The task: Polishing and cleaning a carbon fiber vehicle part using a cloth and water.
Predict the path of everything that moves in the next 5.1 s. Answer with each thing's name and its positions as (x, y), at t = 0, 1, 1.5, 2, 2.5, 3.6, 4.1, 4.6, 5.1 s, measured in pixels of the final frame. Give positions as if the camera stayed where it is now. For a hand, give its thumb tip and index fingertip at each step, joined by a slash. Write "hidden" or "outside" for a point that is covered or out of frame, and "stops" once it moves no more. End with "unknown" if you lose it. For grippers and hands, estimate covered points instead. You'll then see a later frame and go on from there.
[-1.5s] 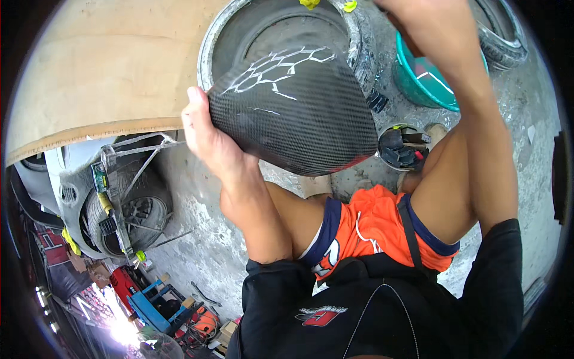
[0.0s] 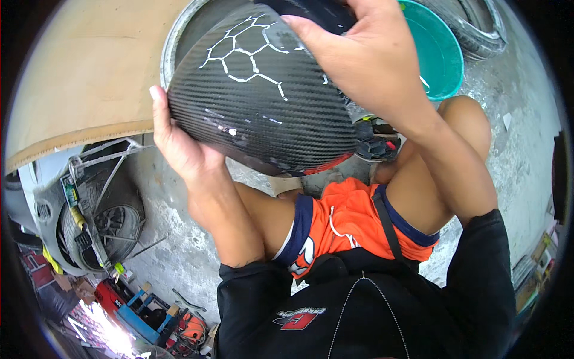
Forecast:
carbon fiber mirror cover: (262, 97) (256, 93) (251, 103) (247, 118) (254, 117) (261, 104) (270, 89) (270, 100) (275, 97)
wooden sanding block: hidden (296, 2) (323, 22) (324, 84) (340, 129) (393, 42) (455, 73) (499, 107) (458, 91)
left hand: (151, 94)/(178, 73) (139, 103)/(170, 76) (135, 103)/(157, 83) (138, 100)/(159, 85) (164, 84)/(183, 81) (185, 72)/(201, 68) (222, 80)/(226, 82) (249, 109)/(232, 101) (250, 93)/(224, 86)
right hand: (281, 10)/outside (292, 19)/outside (334, 24)/outside (342, 86)/(271, 99) (348, 136)/(294, 157) (406, 57)/(372, 5) (462, 75)/(462, 26) (517, 77)/(522, 55) (460, 68)/(458, 57)

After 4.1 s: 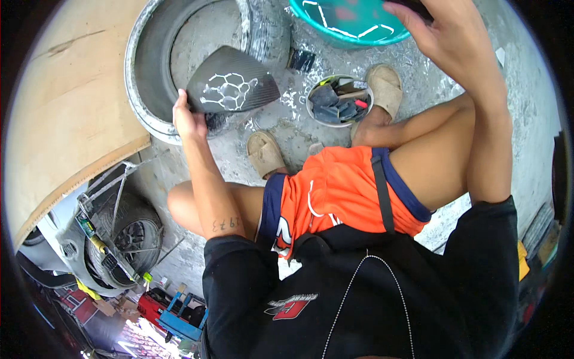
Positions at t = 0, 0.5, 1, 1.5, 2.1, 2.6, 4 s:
wooden sanding block: (378, 4) (452, 30) (410, 26) (373, 27) (362, 27) (373, 24) outside
red sanding pad: (361, 104) (361, 104) (361, 104) (361, 104) (361, 104) (353, 109) (318, 108)
left hand: (178, 93)/(183, 92) (208, 111)/(193, 108) (202, 98)/(181, 97) (347, 110)/(339, 94) (350, 114)/(352, 108) (347, 112)/(344, 106) (317, 117)/(316, 106)

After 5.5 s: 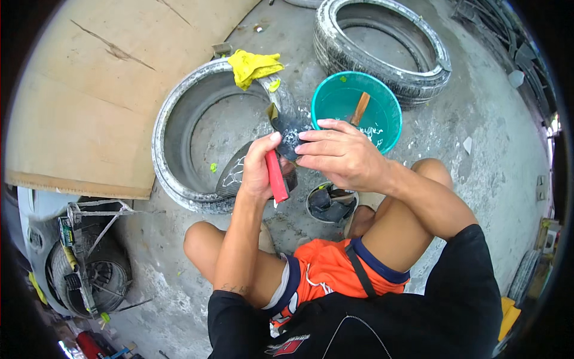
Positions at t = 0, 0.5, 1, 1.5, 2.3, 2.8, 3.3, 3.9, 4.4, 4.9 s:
red sanding pad: (276, 176) (286, 178) (306, 157) (321, 139) (332, 142) (340, 144) (345, 159) (360, 146) (352, 156) (342, 153)
dark sandpaper sheet with yellow backing: (289, 135) (281, 130) (253, 118) (339, 134) (322, 137) (324, 151) (324, 150) (330, 133) (331, 142) (331, 149)
left hand: (275, 130)/(286, 149) (259, 147)/(285, 137) (245, 144)/(253, 121) (323, 164)/(338, 122) (313, 151)/(315, 119) (310, 146)/(309, 122) (312, 146)/(314, 124) (303, 144)/(301, 122) (318, 137)/(317, 123) (316, 141)/(306, 118)
right hand: (319, 166)/(306, 161) (304, 179)/(302, 164) (317, 159)/(309, 159) (348, 116)/(333, 125) (339, 128)/(326, 127) (340, 141)/(325, 127) (338, 135)/(323, 125) (355, 119)/(340, 111) (346, 129)/(329, 120) (347, 135)/(327, 137)

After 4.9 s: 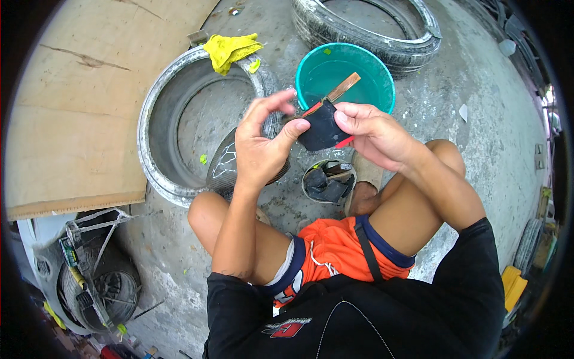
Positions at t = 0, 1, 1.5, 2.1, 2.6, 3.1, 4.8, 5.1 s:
carbon fiber mirror cover: (229, 163) (229, 163) (229, 163) (257, 157) (274, 152) (291, 210) (250, 191) (248, 191)
red sanding pad: (334, 131) (297, 116) hidden hidden hidden hidden hidden hidden
dark sandpaper sheet with yellow backing: (321, 127) (302, 105) (344, 95) (323, 109) (306, 100) (277, 88) (262, 197) (263, 197)
left hand: (304, 120)/(290, 97) (275, 108)/(256, 85) (202, 144)/(197, 155) (214, 157)/(212, 174) (217, 162)/(189, 164) (259, 201)/(212, 190) (278, 207)/(272, 206) (278, 207)/(270, 203)
right hand: (338, 110)/(316, 114) (298, 124)/(289, 105) (353, 96)/(347, 89) (330, 112)/(325, 108) (313, 105)/(311, 99) (282, 93)/(273, 85) (277, 202)/(261, 190) (282, 200)/(263, 187)

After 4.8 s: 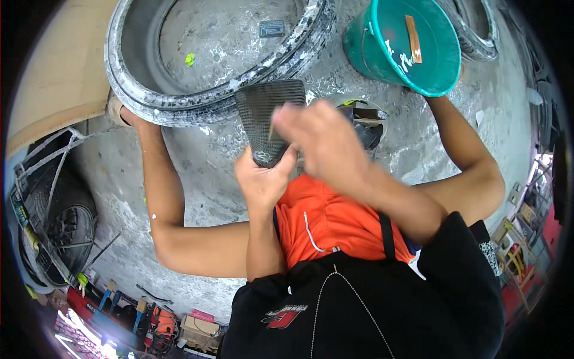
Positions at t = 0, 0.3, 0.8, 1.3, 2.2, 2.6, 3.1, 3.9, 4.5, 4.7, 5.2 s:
carbon fiber mirror cover: (267, 117) (266, 117) (269, 116) (277, 116) (262, 132) (252, 163) (262, 159) (255, 182) (270, 163) stops
dark sandpaper sheet with yellow backing: (276, 127) (278, 128) (288, 141) (305, 93) (330, 158) hidden hidden hidden hidden hidden hidden
left hand: (293, 145)/(283, 140) (295, 146)/(284, 138) (300, 149)/(289, 144) (301, 141)/(293, 144) (279, 164)/(271, 156) (265, 215)/(249, 201) (276, 213)/(262, 209) (257, 232)/(227, 220) (277, 224)/(265, 219) (282, 216)/(269, 211) (278, 217)/(267, 212)
right hand: (297, 139)/(279, 117) (304, 137)/(283, 114) (306, 137)/(291, 122) (318, 106)/(298, 91) (340, 145)/(283, 127) (361, 135)/(291, 111) (315, 223)/(260, 189) (374, 159)/(302, 152) (322, 243)/(260, 204) (316, 248)/(256, 221) (309, 231)/(255, 203)

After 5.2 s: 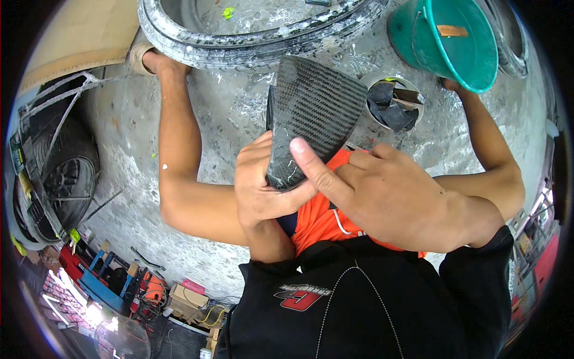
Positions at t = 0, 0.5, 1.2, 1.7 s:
carbon fiber mirror cover: (310, 115) (306, 112) (293, 118) (290, 110)
dark sandpaper sheet with yellow backing: hidden hidden (316, 103) (345, 219)
left hand: (317, 175)/(307, 166) (318, 162)/(305, 152) (327, 149)/(310, 146) (315, 162)/(306, 144)
right hand: (350, 195)/(301, 149) (367, 226)/(312, 201) (335, 124)/(309, 108) (366, 211)/(332, 194)

